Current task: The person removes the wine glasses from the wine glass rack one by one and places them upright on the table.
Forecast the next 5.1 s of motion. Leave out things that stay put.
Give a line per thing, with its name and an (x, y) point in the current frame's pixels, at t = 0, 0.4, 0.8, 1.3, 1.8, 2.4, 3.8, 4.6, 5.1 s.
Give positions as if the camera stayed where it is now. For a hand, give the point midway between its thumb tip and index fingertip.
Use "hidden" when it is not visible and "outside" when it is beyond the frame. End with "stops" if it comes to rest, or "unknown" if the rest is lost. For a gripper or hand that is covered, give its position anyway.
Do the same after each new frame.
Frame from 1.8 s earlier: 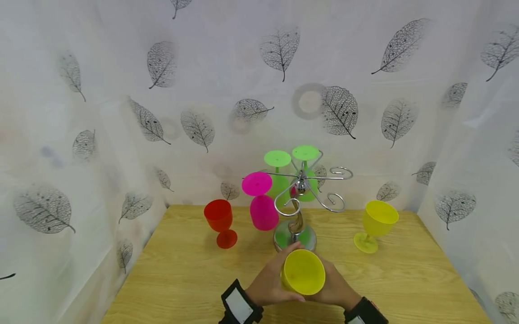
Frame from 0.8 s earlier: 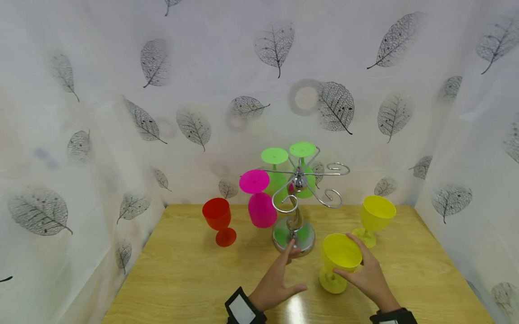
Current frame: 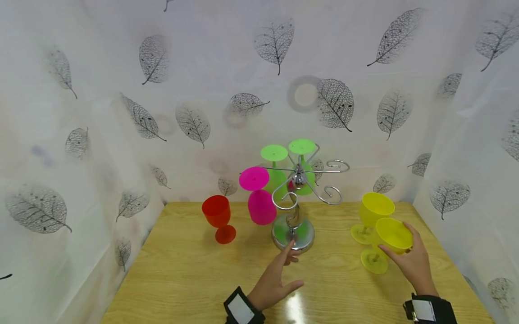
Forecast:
pink plastic wine glass: (259, 199) (259, 199) (259, 199) (259, 199) (253, 200) (259, 198) (267, 212) (266, 233) (279, 247)
left hand: (299, 261) (291, 256) (278, 250) (278, 253) (276, 254) (277, 255) (278, 257) (248, 236) (272, 233)
right hand: (394, 233) (401, 233) (337, 238) (272, 200) (250, 191) (255, 183) (263, 200) (260, 221) (273, 233)

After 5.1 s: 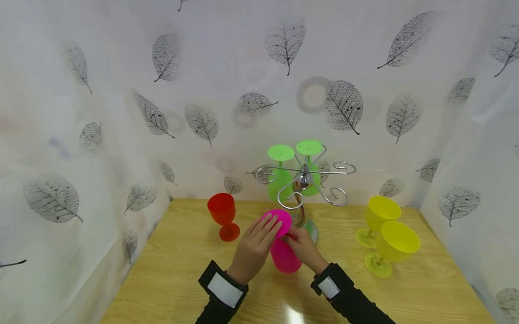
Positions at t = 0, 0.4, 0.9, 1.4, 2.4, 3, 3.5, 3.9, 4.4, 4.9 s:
pink plastic wine glass: (283, 247) (285, 254) (289, 270) (288, 267) (288, 258) (256, 249) (229, 243) (217, 242) (212, 243) (212, 243)
left hand: (277, 232) (278, 233) (266, 227) (263, 226) (296, 254) (260, 238) (228, 232) (216, 230) (228, 225) (278, 232)
right hand: (278, 232) (278, 239) (289, 250) (286, 271) (282, 258) (287, 254) (287, 254) (287, 253) (298, 245) (319, 198)

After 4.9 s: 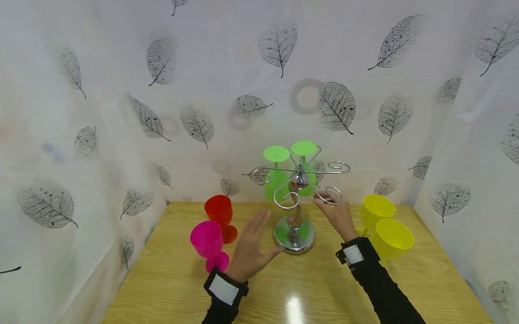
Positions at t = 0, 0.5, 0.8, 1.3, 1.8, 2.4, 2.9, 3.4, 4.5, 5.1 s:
green plastic wine glass: (306, 173) (306, 173) (304, 173) (309, 172) (308, 176) (300, 172) (309, 170) (328, 176) (340, 235) (309, 257)
left hand: (275, 232) (288, 244) (287, 248) (287, 249) (289, 250) (284, 249) (283, 251) (286, 253) (292, 253) (305, 252)
right hand: (315, 197) (306, 159) (302, 158) (309, 155) (306, 161) (299, 156) (309, 153) (332, 159) (346, 223) (312, 245)

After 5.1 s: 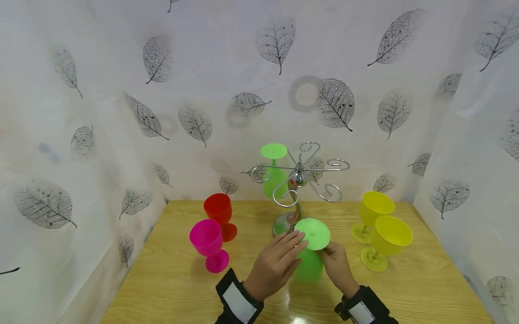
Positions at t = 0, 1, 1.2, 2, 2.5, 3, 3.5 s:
green plastic wine glass: (309, 255) (304, 275) (303, 273) (302, 264) (312, 277) (366, 275) (400, 275)
left hand: (305, 250) (271, 235) (269, 234) (301, 257) (311, 267) (308, 265) (308, 263)
right hand: (312, 243) (302, 256) (299, 266) (300, 265) (310, 269) (366, 267) (403, 266)

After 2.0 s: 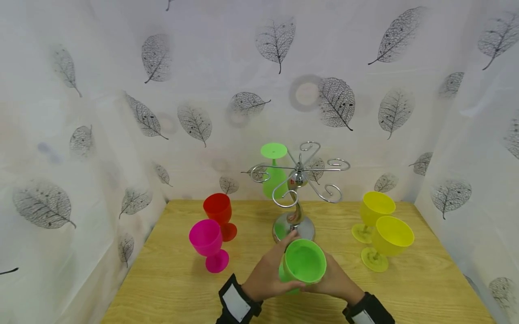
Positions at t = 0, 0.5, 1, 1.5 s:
green plastic wine glass: (302, 265) (312, 278) (366, 276) (401, 276)
left hand: (301, 257) (311, 267) (308, 265) (308, 264)
right hand: (300, 266) (310, 270) (366, 267) (404, 267)

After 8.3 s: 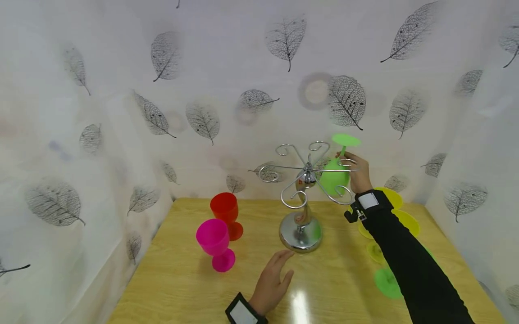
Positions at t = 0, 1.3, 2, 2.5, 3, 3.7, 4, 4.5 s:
green plastic wine glass: (337, 170) (341, 253) (330, 267) (324, 248) (326, 248) (305, 255) (291, 259) (270, 246)
left hand: (294, 262) (349, 242) (307, 221) (293, 223) (298, 225) (309, 249) (298, 248) (272, 233)
right hand: (340, 153) (339, 236) (322, 238) unknown

